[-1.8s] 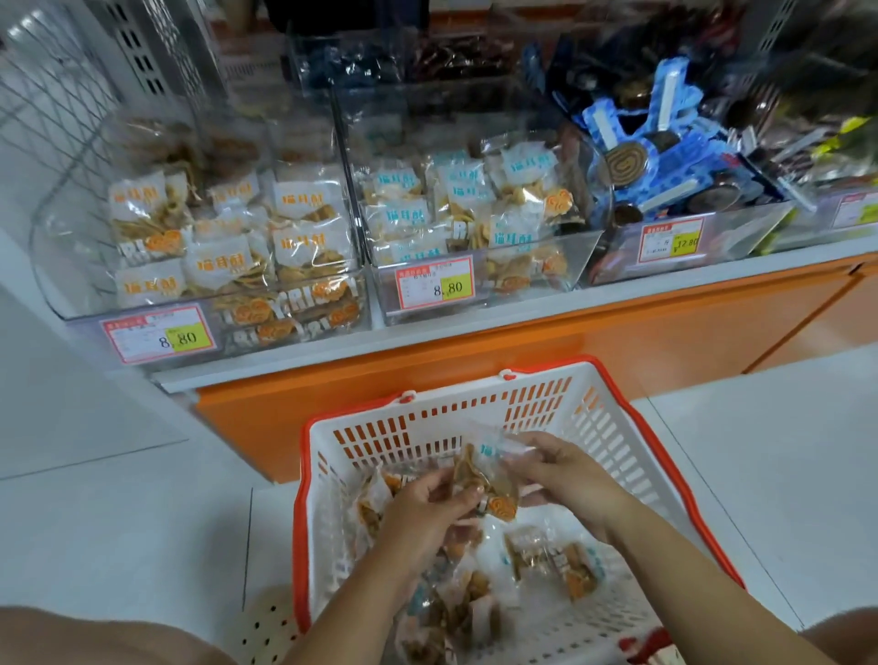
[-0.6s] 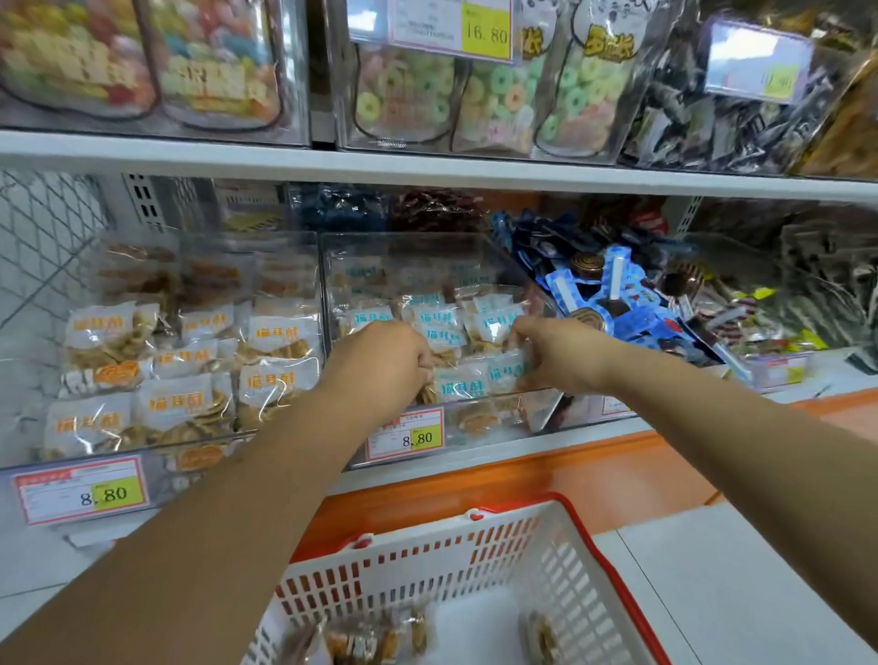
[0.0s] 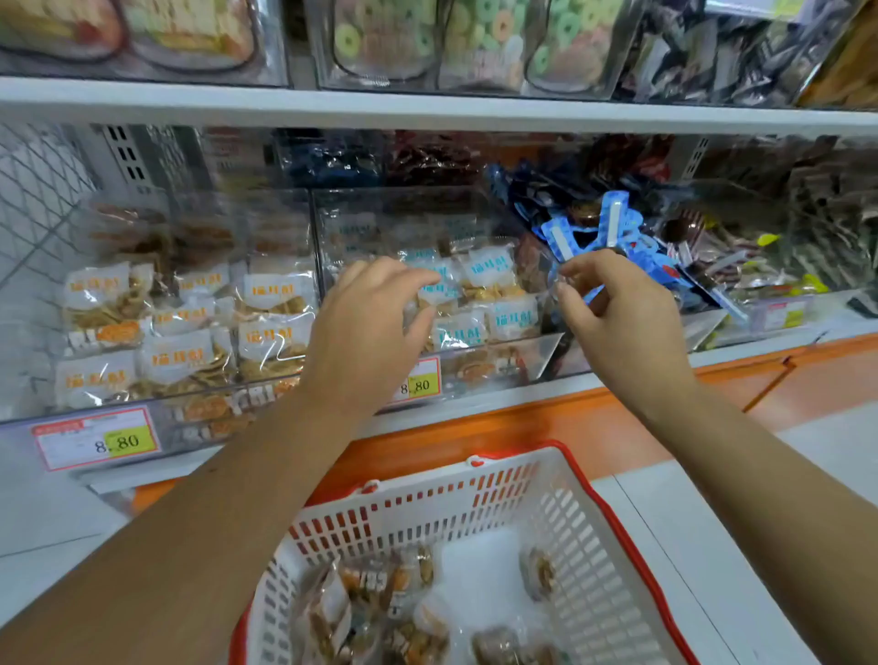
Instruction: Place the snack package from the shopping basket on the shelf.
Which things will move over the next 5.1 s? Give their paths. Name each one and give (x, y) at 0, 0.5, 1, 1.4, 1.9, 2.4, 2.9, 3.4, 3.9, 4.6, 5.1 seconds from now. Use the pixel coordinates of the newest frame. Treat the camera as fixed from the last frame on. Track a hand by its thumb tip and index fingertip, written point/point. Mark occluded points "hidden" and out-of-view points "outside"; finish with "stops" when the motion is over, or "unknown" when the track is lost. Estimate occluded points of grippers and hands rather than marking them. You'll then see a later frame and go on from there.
clear snack packet with teal lettering: outside outside outside (453, 618) (470, 627) (455, 599) (451, 535) (389, 211) (356, 223) stops
left hand: (427, 299)/(434, 268) outside outside/(419, 646) (434, 606)/(432, 584) (439, 617)/(440, 593) (423, 605)/(423, 586) (413, 536)/(416, 526) (337, 314)/(304, 250) (337, 314)/(311, 248) (408, 595)/(415, 564) (378, 653)/(378, 624)
right hand: (561, 286)/(561, 276) outside/(543, 632) outside/(534, 646) (465, 618)/(463, 581) (482, 566)/(471, 569) (482, 588)/(469, 581) (460, 527)/(461, 527) (397, 213)/(416, 206) (349, 216)/(378, 211) (493, 591)/(483, 578) (426, 635)/(435, 637)

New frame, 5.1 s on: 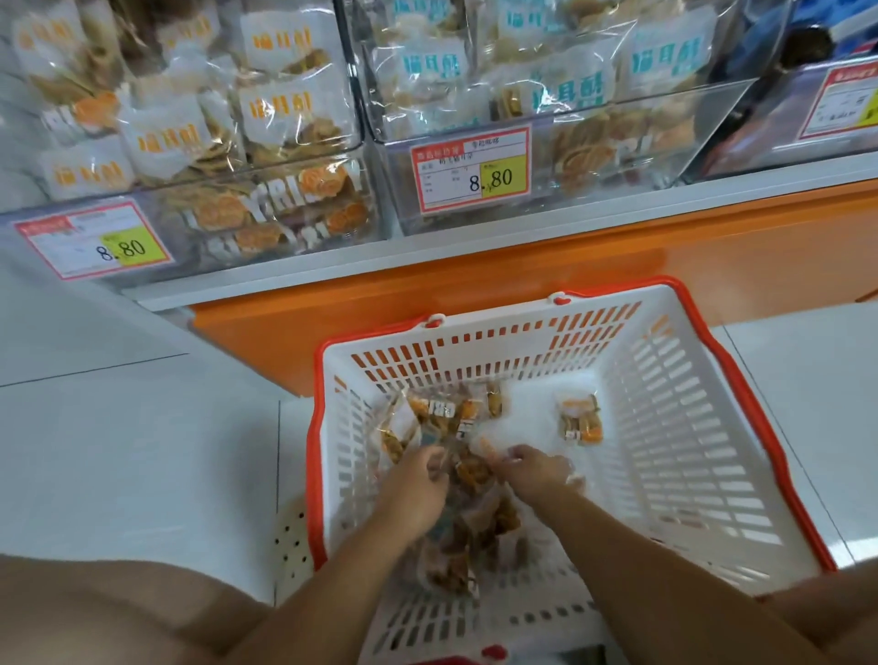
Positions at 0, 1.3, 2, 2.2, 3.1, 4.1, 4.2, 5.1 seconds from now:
clear snack packet with orange lettering: (480, 463) (509, 426) outside outside (54, 60) (50, 70) stops
left hand: (446, 464)/(446, 441) (493, 444)/(486, 404) (363, 41)/outside (364, 41)/outside outside outside (231, 271)/(231, 203) (469, 478)/(461, 441)
right hand: (492, 455)/(501, 456) (538, 396)/(517, 392) outside outside (25, 54)/(104, 20) outside (281, 183)/(260, 159) (554, 421)/(577, 403)

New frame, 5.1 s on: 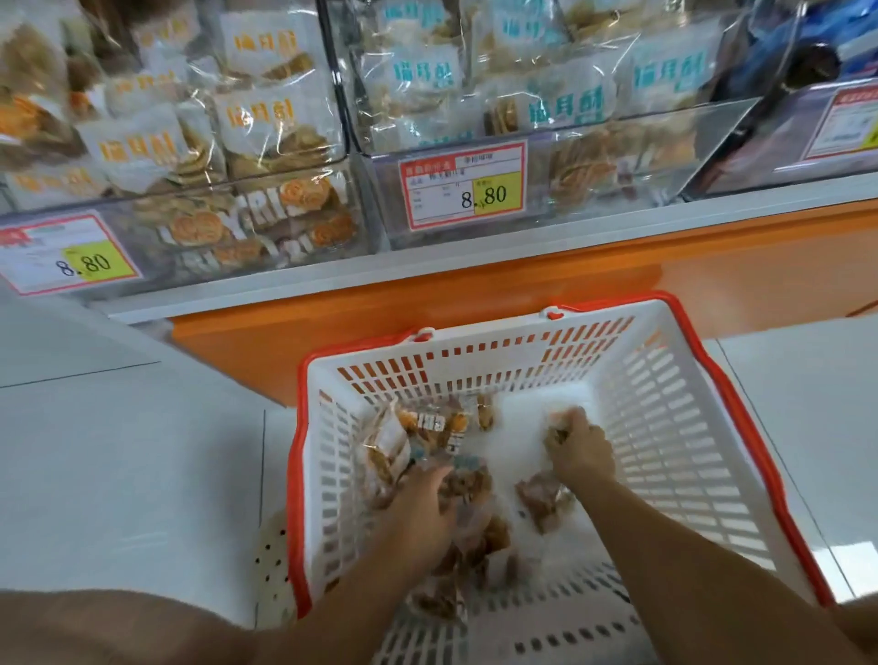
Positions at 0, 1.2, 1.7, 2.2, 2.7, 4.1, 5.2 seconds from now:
clear snack packet with orange lettering: (560, 428) (451, 448) (359, 363) outside (10, 165) stops
clear snack packet with teal lettering: (543, 499) (543, 499) hidden hidden hidden (479, 455) (481, 443)
left hand: (460, 495)/(451, 457) (445, 486)/(441, 442) (317, 387)/(304, 305) outside outside (444, 433)/(464, 452) (464, 455)/(465, 429)
right hand: (547, 435)/(570, 416) (472, 438)/(463, 430) (339, 372)/(370, 362) outside/(24, 95) outside (497, 469)/(484, 447) (507, 440)/(491, 427)

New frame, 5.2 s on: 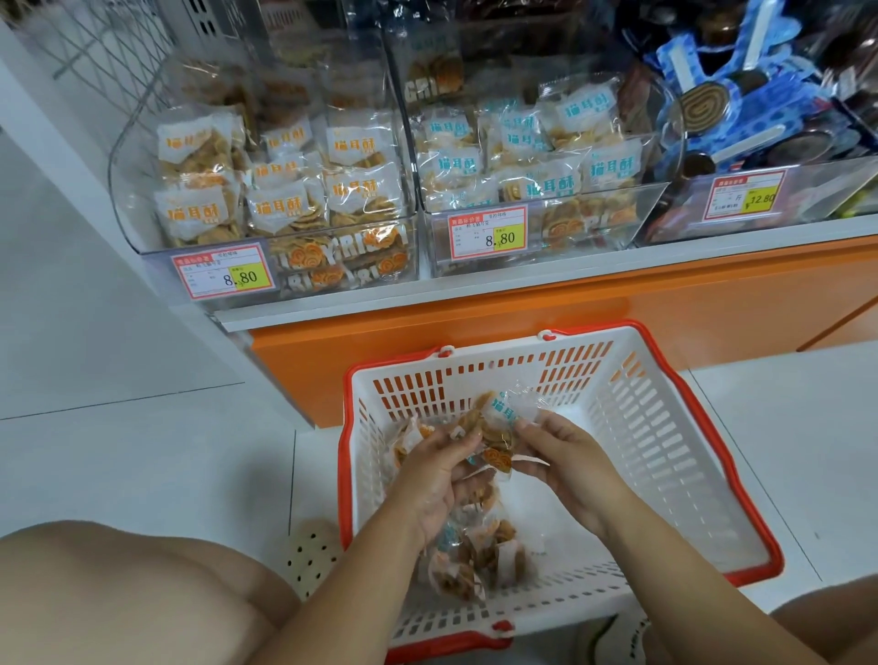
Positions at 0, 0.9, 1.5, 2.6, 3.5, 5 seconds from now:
clear snack packet with teal lettering: (495, 429) (458, 57) (447, 103) stops
clear snack packet with orange lettering: hidden hidden hidden (488, 453) (491, 412) (283, 87)
left hand: (483, 434)/(482, 419) (430, 143)/(388, 79) (428, 171)/(418, 125) (477, 464)/(462, 448) (471, 424)/(473, 412) (163, 229)/(113, 170)
right hand: (517, 421)/(503, 414) (467, 59)/(494, 64) (510, 15)/outside (490, 428)/(490, 441) (502, 417)/(493, 411) (257, 24)/outside

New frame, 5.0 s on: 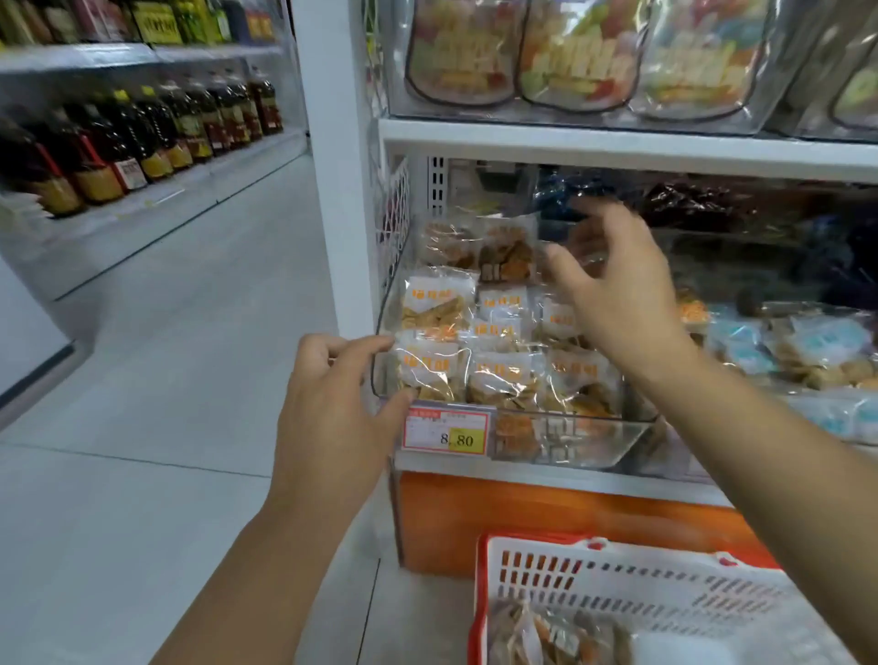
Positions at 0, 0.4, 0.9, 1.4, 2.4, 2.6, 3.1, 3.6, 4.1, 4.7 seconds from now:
clear snack packet with orange lettering: outside outside outside outside outside outside (718, 606) (602, 287) (510, 268) (509, 285)
left hand: (411, 386)/(391, 328) outside/(614, 611) outside outside outside outside (691, 625)/(675, 566) (484, 370)/(485, 318) (394, 385)/(379, 337) (418, 393)/(412, 354)
right hand: (557, 240)/(576, 200) outside outside outside outside outside (748, 633)/(730, 603) (600, 307)/(636, 284) (513, 276)/(531, 273) (576, 312)/(580, 265)

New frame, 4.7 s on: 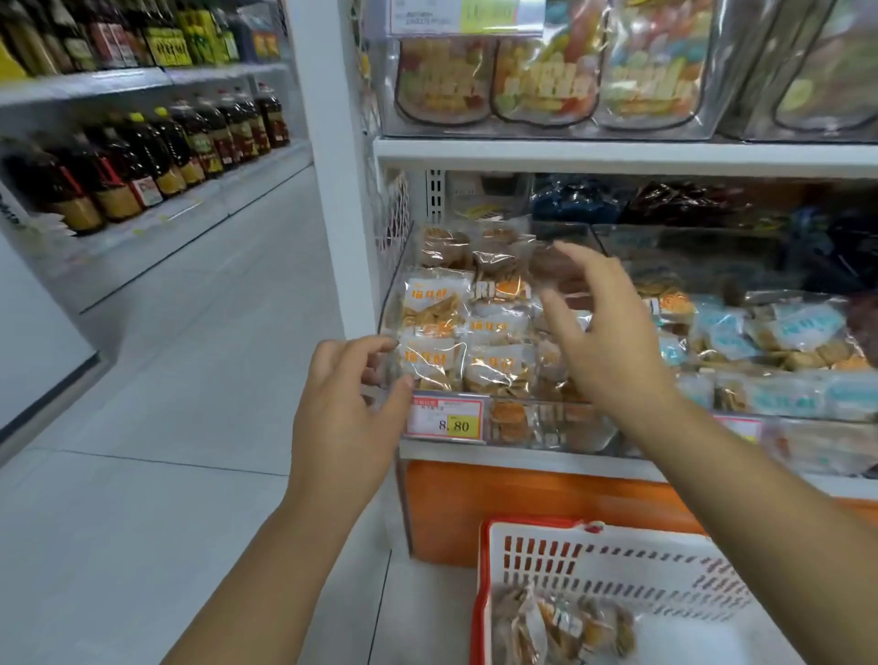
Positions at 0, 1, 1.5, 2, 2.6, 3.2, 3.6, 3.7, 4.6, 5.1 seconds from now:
clear snack packet with teal lettering: hidden outside outside outside (720, 552) (648, 322) (649, 333) stops
left hand: (415, 381)/(409, 345) outside outside outside (778, 588)/(757, 551) (674, 365)/(640, 297) (668, 374)/(640, 313) (678, 409)/(662, 357) outside outside
right hand: (556, 303)/(559, 260) outside outside outside (778, 583)/(782, 554) (682, 321)/(711, 313) (704, 312)/(730, 281) (781, 336)/(794, 305) outside outside

